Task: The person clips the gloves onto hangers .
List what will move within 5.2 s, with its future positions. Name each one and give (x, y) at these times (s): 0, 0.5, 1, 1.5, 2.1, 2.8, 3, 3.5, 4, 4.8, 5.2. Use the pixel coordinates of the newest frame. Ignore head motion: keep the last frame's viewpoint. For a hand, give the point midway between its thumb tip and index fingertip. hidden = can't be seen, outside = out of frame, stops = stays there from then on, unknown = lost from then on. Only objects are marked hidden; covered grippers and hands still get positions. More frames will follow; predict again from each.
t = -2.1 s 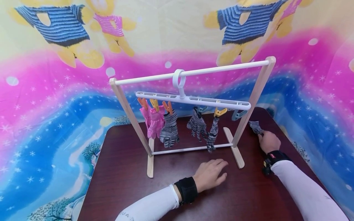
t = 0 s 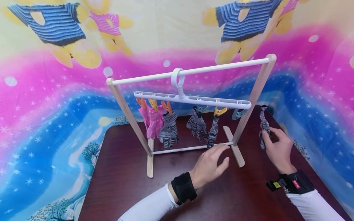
gray striped knit glove: (264, 126) (260, 132) (253, 140) (242, 148) (239, 150) (241, 151) (240, 151) (241, 150) (239, 147) (240, 142) (241, 141)
teal clothespin: (238, 114) (238, 114) (238, 114) (238, 114) (238, 114) (238, 114) (238, 114) (239, 105) (239, 106) (244, 114) (246, 114)
left hand: (231, 153) (233, 147) (233, 140) (234, 132) (235, 123) (237, 111) (237, 108) (240, 107) (243, 107) (249, 112) (248, 116)
right hand: (268, 130) (264, 136) (256, 144) (245, 152) (242, 152) (243, 152) (243, 152) (243, 151) (242, 149) (242, 144) (243, 143)

